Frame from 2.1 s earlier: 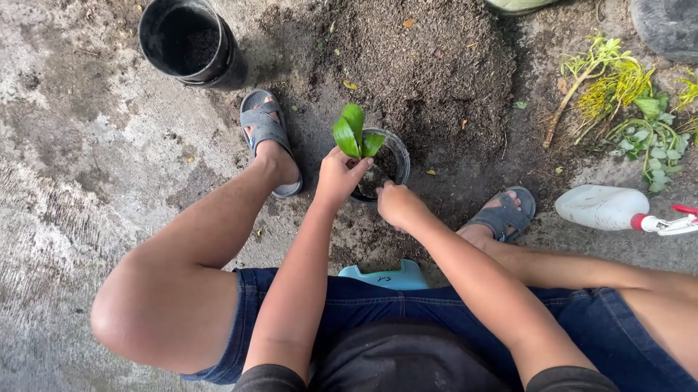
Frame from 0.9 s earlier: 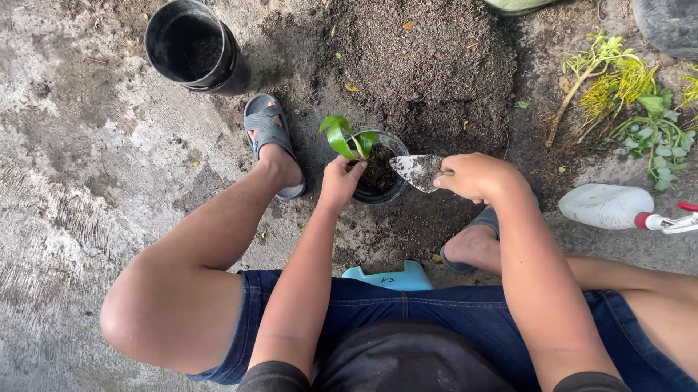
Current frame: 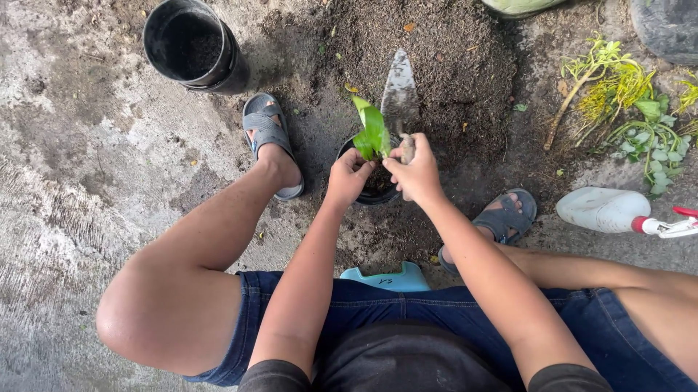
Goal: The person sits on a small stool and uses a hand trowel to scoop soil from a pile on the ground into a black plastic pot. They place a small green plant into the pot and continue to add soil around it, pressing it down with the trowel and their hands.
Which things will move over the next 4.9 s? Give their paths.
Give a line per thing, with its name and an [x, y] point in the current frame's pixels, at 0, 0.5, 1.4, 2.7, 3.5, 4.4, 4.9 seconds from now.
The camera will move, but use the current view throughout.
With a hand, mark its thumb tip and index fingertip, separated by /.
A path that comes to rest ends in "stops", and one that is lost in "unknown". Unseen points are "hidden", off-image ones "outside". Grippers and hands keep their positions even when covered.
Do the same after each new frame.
metal hand trowel with wooden handle: [402, 112] [418, 113] [429, 136] [444, 132] [455, 168] [393, 184] [389, 183]
small green leafy plant: [373, 133] [359, 135] [359, 125] [331, 138] [369, 121] [378, 121] [380, 119]
small black plastic pot: [371, 169] [371, 169] [374, 164] [387, 158] stops
left hand: [370, 161]/[372, 160] [359, 160]/[347, 148] [337, 170]/[335, 160] [359, 153]/[354, 145] [386, 143]/[382, 144] [394, 144]/[388, 144] [397, 148]/[389, 145]
right hand: [386, 161]/[401, 145] [410, 158]/[421, 146] [426, 169]/[436, 161] [453, 163]/[455, 156] [472, 186]/[472, 184] [402, 175]/[402, 188] [397, 174]/[395, 187]

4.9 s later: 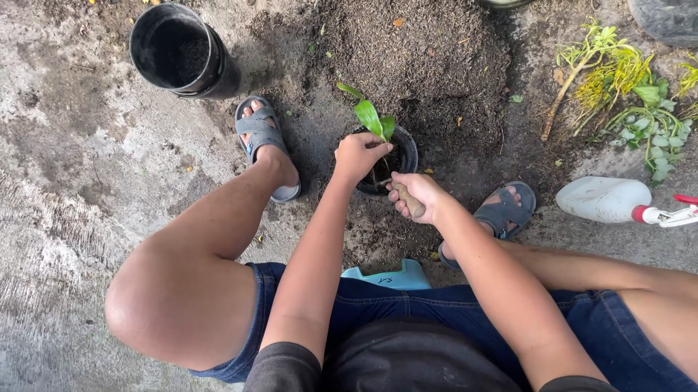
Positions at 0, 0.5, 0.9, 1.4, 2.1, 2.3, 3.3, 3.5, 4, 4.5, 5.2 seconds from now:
metal hand trowel with wooden handle: [385, 183] [386, 193] [414, 176] [401, 178] [410, 154] [402, 157] [387, 195] [382, 188] [390, 189] [432, 192] [441, 156]
left hand: [391, 148]/[384, 146] [392, 149]/[384, 145] [384, 150]/[379, 149] [381, 150]/[378, 149] [376, 152]/[375, 152] [379, 153]/[377, 153] [380, 150]/[378, 149] [380, 151]/[378, 150] [377, 153]/[374, 151] [371, 168]/[370, 158] [380, 148]/[385, 145]
right hand: [393, 174]/[391, 187] [393, 181]/[399, 196] [429, 163]/[432, 180] [415, 165]/[417, 180] [421, 164]/[428, 152] [412, 151]/[417, 155] [408, 187]/[410, 197] [396, 181]/[401, 191] [410, 182]/[416, 193] [457, 181]/[455, 191] [468, 178]/[467, 179]

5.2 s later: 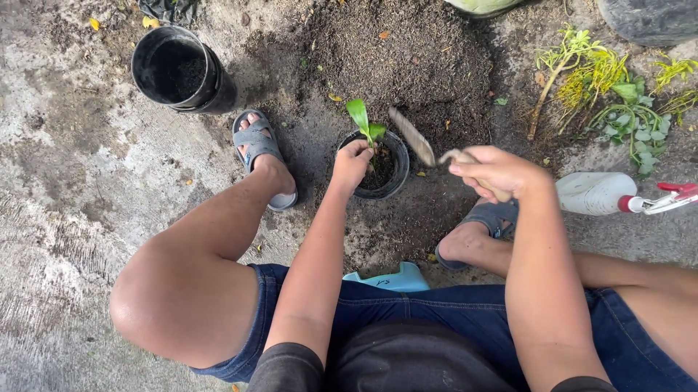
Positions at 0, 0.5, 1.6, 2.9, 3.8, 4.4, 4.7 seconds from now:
metal hand trowel with wooden handle: [426, 152] [379, 117] [378, 117] [423, 129] [404, 148] [419, 150] [429, 159]
small green leafy plant: [365, 123] [360, 139] [364, 127] [335, 123] stops
small black plastic pot: [373, 163] [373, 163] [373, 163] [361, 147] [356, 156] stops
left hand: [370, 150]/[375, 148] [379, 160]/[377, 154] [365, 151]/[362, 144] [347, 152]/[331, 147] [410, 171]/[409, 165] [337, 166]/[328, 175] [331, 180]/[330, 184]
right hand: [453, 171]/[453, 173] [384, 158]/[395, 144] [385, 156]/[395, 144] [427, 152]/[434, 153] [409, 151]/[415, 157] [430, 166]/[434, 167] [451, 174]/[452, 177]

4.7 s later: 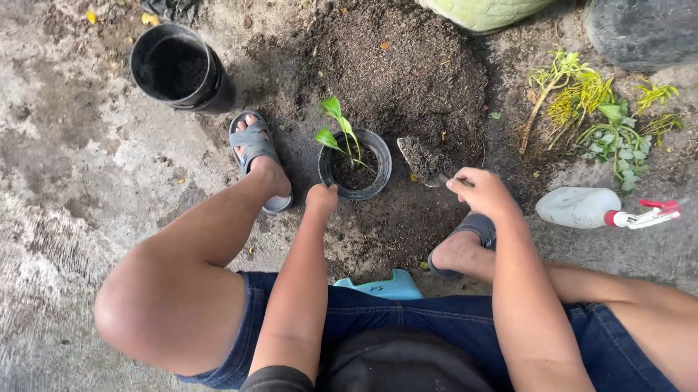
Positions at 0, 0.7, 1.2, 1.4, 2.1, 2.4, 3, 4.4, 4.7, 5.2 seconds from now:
metal hand trowel with wooden handle: [430, 169] [366, 192] [358, 192] [356, 187] [352, 182] [350, 183] [360, 180] [431, 156] [454, 191] [429, 151]
small green leafy plant: [337, 128] [337, 128] [340, 126] [342, 126] [341, 126] [342, 127] [343, 119] [355, 150] [339, 126] [339, 126]
left hand: [329, 185]/[327, 190] [293, 139]/[282, 121] [319, 131]/[311, 128] [327, 137]/[319, 135] [322, 136]/[323, 127] [321, 132]/[323, 126] [322, 137]/[318, 129] [363, 140]/[359, 126] [408, 177]/[415, 161] [409, 182]/[413, 169]
right hand: [451, 184]/[451, 187] [386, 195]/[389, 199] [374, 208]/[379, 195] [370, 195]/[377, 190] [367, 192]/[368, 185] [369, 187]/[369, 179] [377, 185]/[377, 181] [459, 179]/[457, 168] [458, 207]/[466, 201] [427, 164]/[434, 161]

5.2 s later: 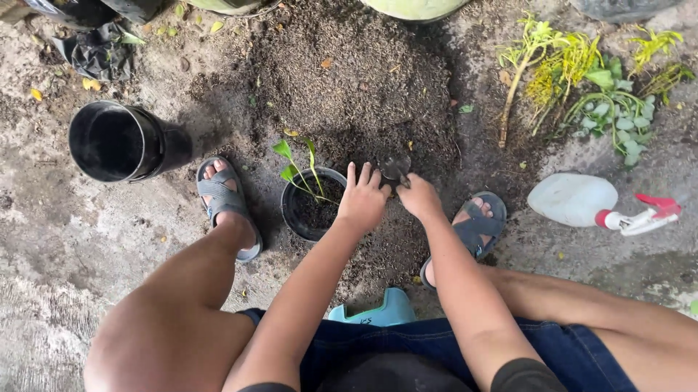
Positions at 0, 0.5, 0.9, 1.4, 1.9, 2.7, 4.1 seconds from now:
metal hand trowel with wooden handle: [397, 170] [391, 181] [386, 200] [353, 212] [348, 202] [351, 197] [330, 216]
small green leafy plant: [297, 163] [286, 153] [272, 164] [274, 176] [264, 192] [266, 202] [265, 210]
left hand: [383, 206]/[384, 190] [314, 193]/[324, 179] [309, 195]/[308, 195] [310, 199]/[311, 199] [305, 201]/[304, 205] [307, 205]/[306, 206] [307, 209]/[306, 213]
right hand: [396, 187]/[407, 177] [400, 207]/[407, 195] [406, 230]/[411, 211] [369, 243]/[374, 224] [365, 238]/[367, 219] [374, 235]/[371, 218] [338, 238]/[339, 222]

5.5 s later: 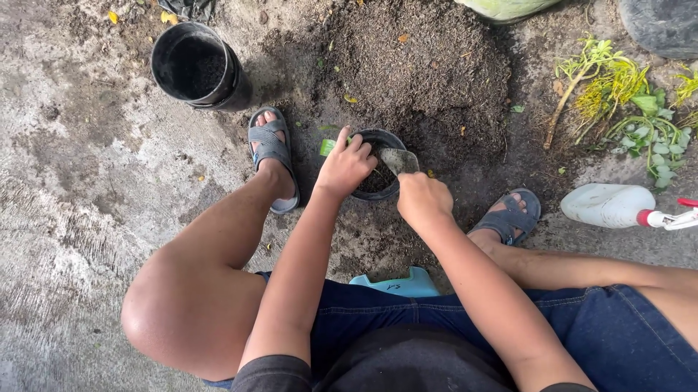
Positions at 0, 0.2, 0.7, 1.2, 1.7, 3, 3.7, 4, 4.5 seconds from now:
metal hand trowel with wooden handle: [401, 164] [403, 164] [403, 171] [406, 173] [460, 161] [416, 131] [421, 172] [397, 190] [378, 208]
left hand: [367, 159]/[366, 162] [367, 159]/[368, 161] [366, 159]/[365, 161] [359, 161]/[363, 158] [400, 154]/[404, 143] [391, 99]/[391, 95] [334, 147]/[323, 121] [321, 171]/[316, 159] [345, 147]/[339, 152]
right hand: [407, 190]/[403, 184] [409, 191]/[406, 185] [411, 189]/[410, 182] [414, 193]/[415, 183] [470, 186]/[472, 183] [426, 145]/[427, 145] [446, 181]/[446, 184] [426, 202]/[430, 193] [397, 219]/[406, 215]

